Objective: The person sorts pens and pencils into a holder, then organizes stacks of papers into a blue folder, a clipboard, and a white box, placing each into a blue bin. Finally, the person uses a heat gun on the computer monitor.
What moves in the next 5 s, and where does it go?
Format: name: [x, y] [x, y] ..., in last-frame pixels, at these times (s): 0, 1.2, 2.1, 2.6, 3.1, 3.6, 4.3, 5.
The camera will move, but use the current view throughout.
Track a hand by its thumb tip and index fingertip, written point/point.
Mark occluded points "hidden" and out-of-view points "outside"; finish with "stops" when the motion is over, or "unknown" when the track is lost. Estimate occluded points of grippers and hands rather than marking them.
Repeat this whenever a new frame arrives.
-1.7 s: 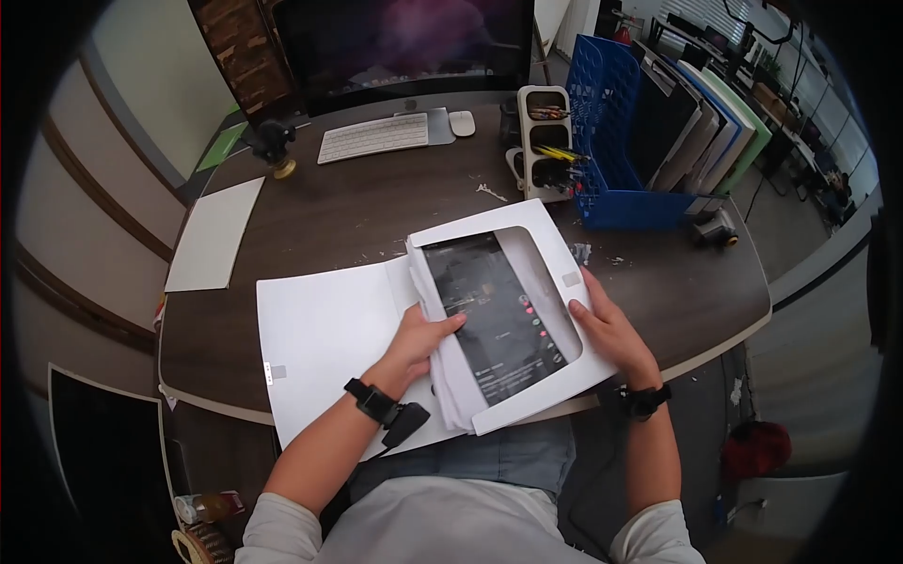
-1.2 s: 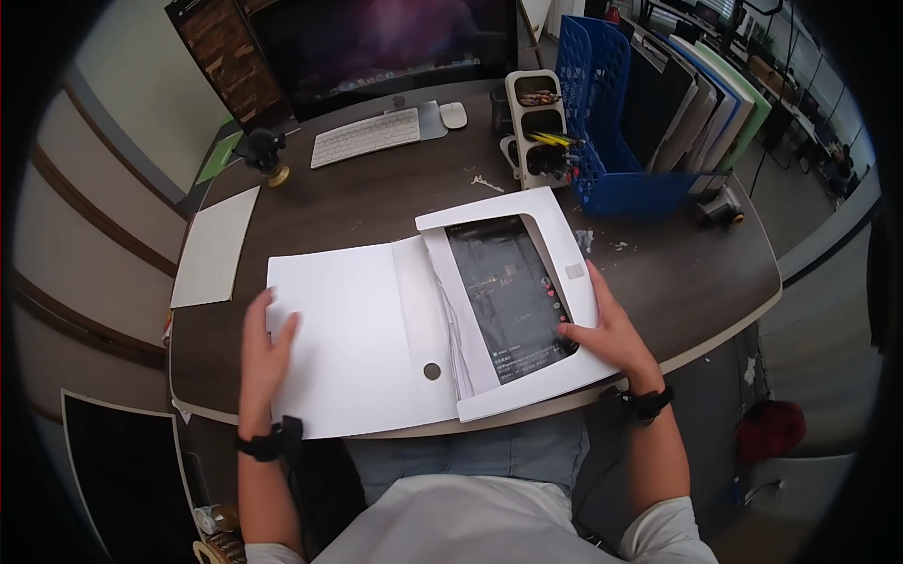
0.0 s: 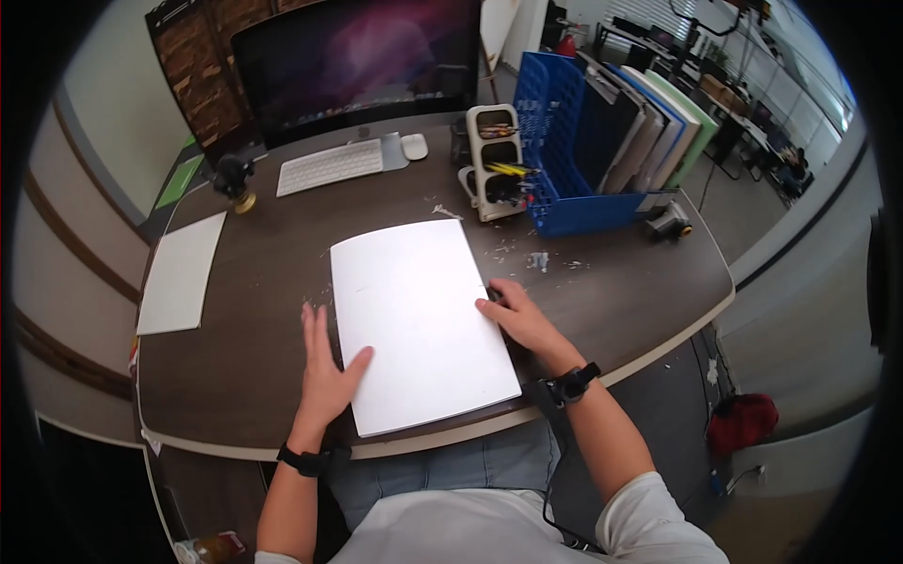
white box file: [420, 324] [634, 56] [582, 119] stops
beige three-tier pen holder: [497, 164] [497, 164] [497, 164] [497, 164] [476, 169] [433, 154] stops
bunch of yellow and dark pencils: [508, 169] [508, 169] [508, 169] [508, 169] [508, 169] [508, 169] [435, 156] [374, 207]
left hand: [371, 359]/[341, 315] [323, 287]/[326, 280] [321, 291]/[327, 286] [321, 290]/[330, 286] [320, 288]/[328, 284] [321, 288]/[330, 285] [324, 288]/[333, 285] [333, 279]/[335, 272]
right hand: [475, 307]/[486, 285] [620, 115]/[653, 114] [564, 171]/[596, 168] [498, 216]/[511, 206] [451, 209]/[461, 209] [409, 197]/[424, 195] [427, 171]/[420, 153] [395, 233]/[375, 212]

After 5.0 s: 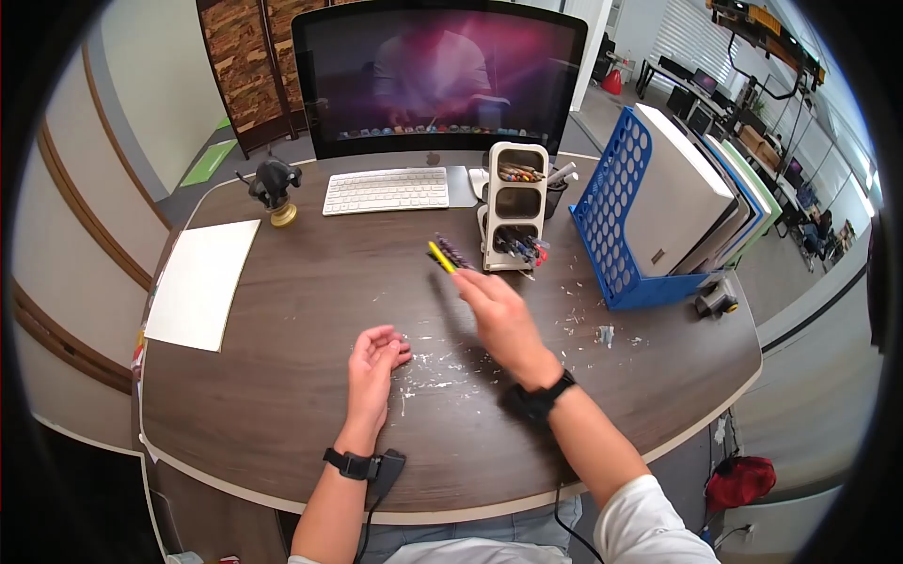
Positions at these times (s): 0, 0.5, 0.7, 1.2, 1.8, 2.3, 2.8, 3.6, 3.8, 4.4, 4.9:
beige three-tier pen holder: [515, 207] [515, 207] [515, 207] [515, 207] [515, 207] [515, 207] [515, 207] [515, 207] [515, 207] [540, 226] [582, 233]
bunch of yellow and dark pencils: [451, 262] [422, 265] [424, 259] [430, 271] [410, 286] [451, 298] [447, 305] [525, 212] [599, 246] stops
left hand: [396, 340]/[397, 330] [438, 289]/[424, 258] [446, 294]/[432, 259] [444, 294]/[438, 262] [393, 281]/[389, 275] [486, 283]/[475, 300] [451, 259]/[459, 301] [458, 280]/[455, 280] [474, 262]/[462, 255] [522, 254]/[513, 249] [566, 262]/[552, 260]
right hand: [478, 303]/[460, 276] [458, 317]/[457, 280] [461, 314]/[462, 275] [439, 308]/[445, 274] [423, 297]/[430, 285] [435, 329]/[434, 295] [467, 336]/[471, 314] [533, 233]/[552, 209] [532, 251]/[569, 195] [556, 330]/[559, 333] [555, 333]/[558, 334]

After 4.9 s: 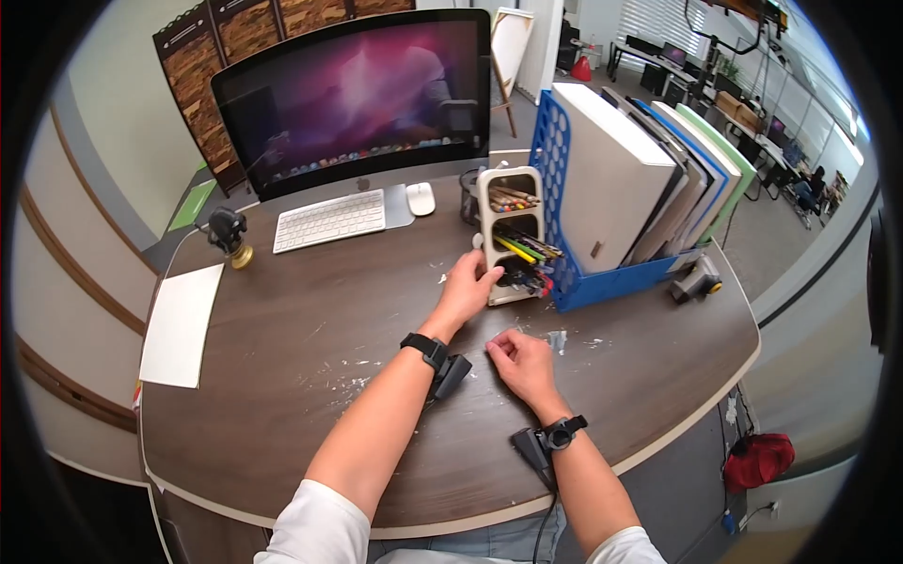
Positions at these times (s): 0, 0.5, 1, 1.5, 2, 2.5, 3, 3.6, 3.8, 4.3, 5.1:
white computer mouse: [420, 199] [420, 198] [431, 229] [434, 239] stops
white keyboard: [329, 220] [329, 220] [329, 220] [329, 220] [337, 234] [357, 262] stops
gray and yellow heat gun: [694, 281] [694, 281] [694, 281] [694, 281] [694, 281] [694, 281] [694, 281] [694, 281] [694, 281] [705, 274] [511, 110]
left hand: [498, 270]/[485, 268] [444, 216]/[435, 202] [464, 246]/[442, 220] [401, 239]/[377, 206] [349, 258]/[335, 207] [379, 288]/[352, 230] [354, 309]/[333, 271] [260, 371]/[270, 377] [256, 371]/[266, 377] [258, 372]/[267, 375] [249, 375]/[260, 376]
right hand: [489, 346]/[494, 346] [486, 344]/[492, 347] [486, 343]/[492, 345] [484, 343]/[491, 346] [487, 342]/[493, 344] [487, 343]/[493, 346] [489, 345]/[496, 346] [699, 306]/[695, 308] [700, 278]/[695, 291] [706, 276]/[705, 279] [488, 153]/[504, 166]

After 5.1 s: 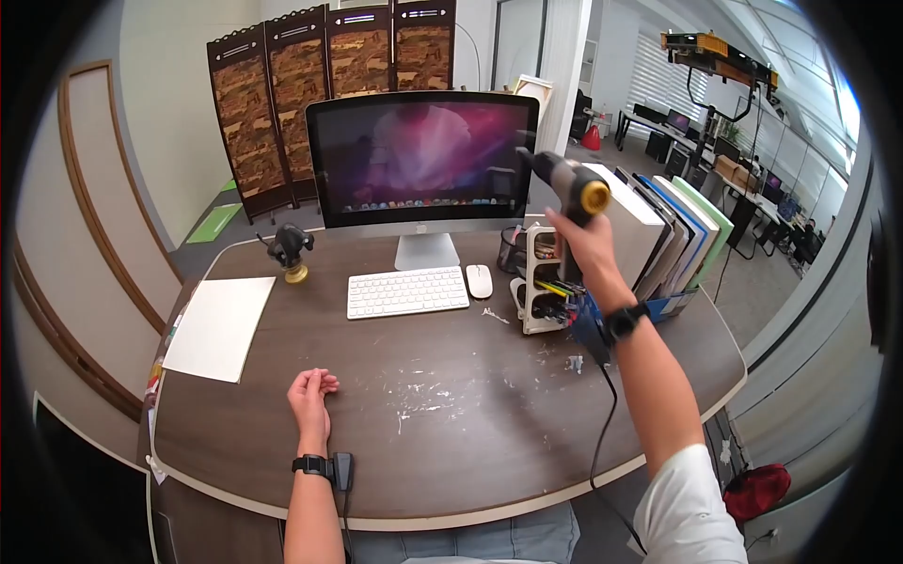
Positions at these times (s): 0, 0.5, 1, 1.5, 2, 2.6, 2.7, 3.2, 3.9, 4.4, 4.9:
gray and yellow heat gun: [571, 188] [552, 192] [557, 133] [512, 228] [511, 137] [497, 121] [491, 134] [447, 135] [400, 140] [370, 212] [356, 230]
right hand: [550, 212]/[557, 221] [544, 228]/[547, 233] [546, 171]/[548, 178] [512, 258]/[515, 261] [499, 177]/[502, 181] [478, 162]/[483, 170] [475, 174]/[479, 183] [439, 180]/[444, 185] [392, 187]/[398, 191] [372, 246]/[378, 246] [364, 261]/[370, 262]

